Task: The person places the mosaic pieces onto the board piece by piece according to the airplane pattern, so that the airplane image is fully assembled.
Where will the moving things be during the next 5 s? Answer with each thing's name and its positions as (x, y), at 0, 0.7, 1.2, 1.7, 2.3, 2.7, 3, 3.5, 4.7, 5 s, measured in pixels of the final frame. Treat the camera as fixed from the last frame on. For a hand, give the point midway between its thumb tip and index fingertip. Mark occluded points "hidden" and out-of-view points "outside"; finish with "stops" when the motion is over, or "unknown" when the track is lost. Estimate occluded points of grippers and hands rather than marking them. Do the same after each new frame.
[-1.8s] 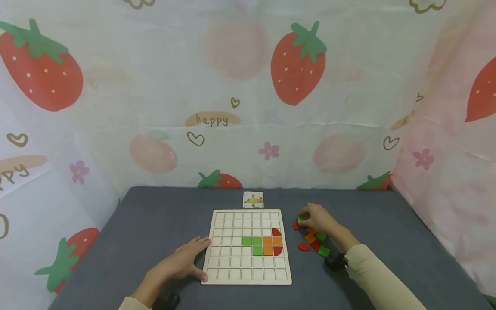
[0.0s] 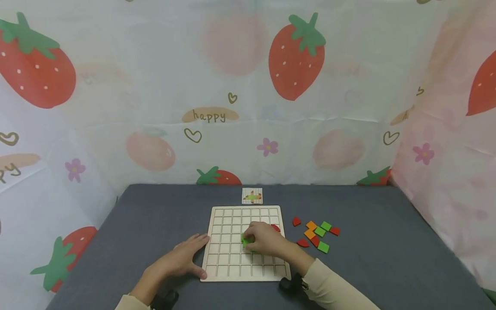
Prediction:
green square tile: (325, 226) (325, 226) (325, 226) (325, 226) hidden hidden hidden (326, 226) (322, 224) (315, 225)
right hand: (242, 239) (240, 242) (240, 241) (257, 227) (291, 217) (306, 217) (311, 219) (316, 222) (311, 221) (305, 221)

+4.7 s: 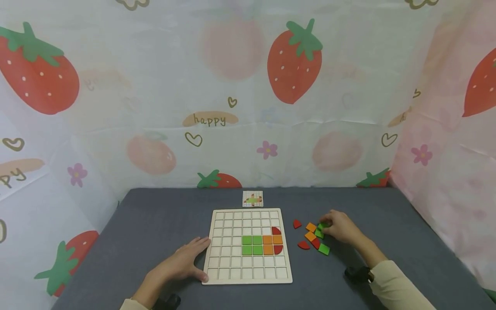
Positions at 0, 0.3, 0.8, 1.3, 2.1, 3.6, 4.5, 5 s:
green square tile: (322, 226) (316, 227) (304, 229) (289, 230) (262, 233) (236, 239) stops
right hand: (312, 223) (306, 224) (296, 225) (281, 226) (256, 227) (233, 234) (232, 235) (248, 232)

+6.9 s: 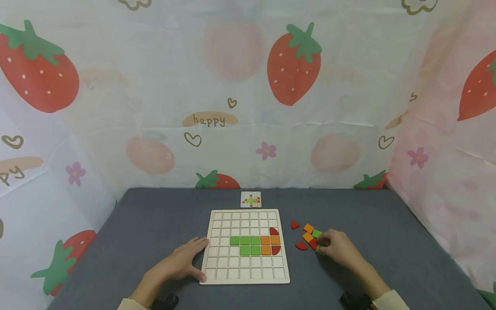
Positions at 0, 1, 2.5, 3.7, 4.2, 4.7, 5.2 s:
green square tile: (321, 247) (318, 247) (272, 238) (237, 243) (233, 247) stops
right hand: (309, 242) (308, 242) (265, 233) (234, 240) (230, 244) stops

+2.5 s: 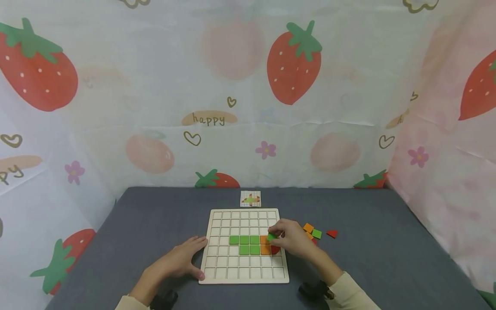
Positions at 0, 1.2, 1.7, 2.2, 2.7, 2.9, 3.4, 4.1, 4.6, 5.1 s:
green square tile: (271, 238) (237, 242) (233, 247) stops
right hand: (265, 232) (233, 239) (229, 243) (229, 244) (229, 245) (230, 244) (244, 237) (279, 226) (298, 226) (306, 229)

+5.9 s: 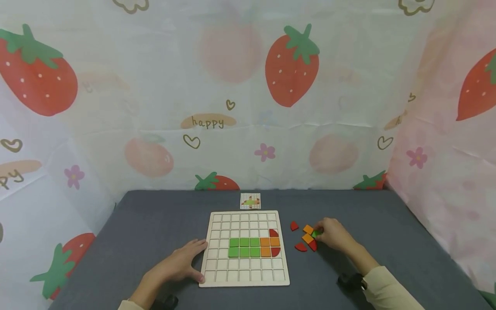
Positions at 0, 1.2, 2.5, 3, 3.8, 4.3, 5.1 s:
green square tile: (316, 233) (293, 230) (241, 234) (226, 245) (222, 250) stops
right hand: (307, 231) (286, 226) (237, 229) (224, 239) (220, 246) (221, 248) (230, 238)

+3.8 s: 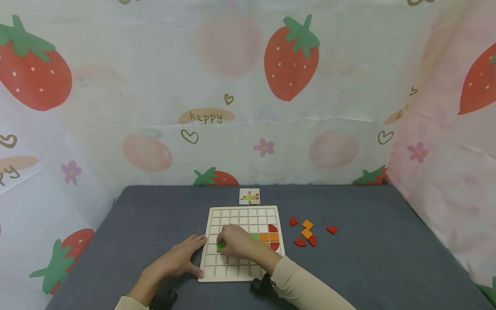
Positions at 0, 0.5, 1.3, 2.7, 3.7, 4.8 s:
right hand: (219, 241) (220, 243) (229, 233) (300, 215) (319, 225) (322, 227)

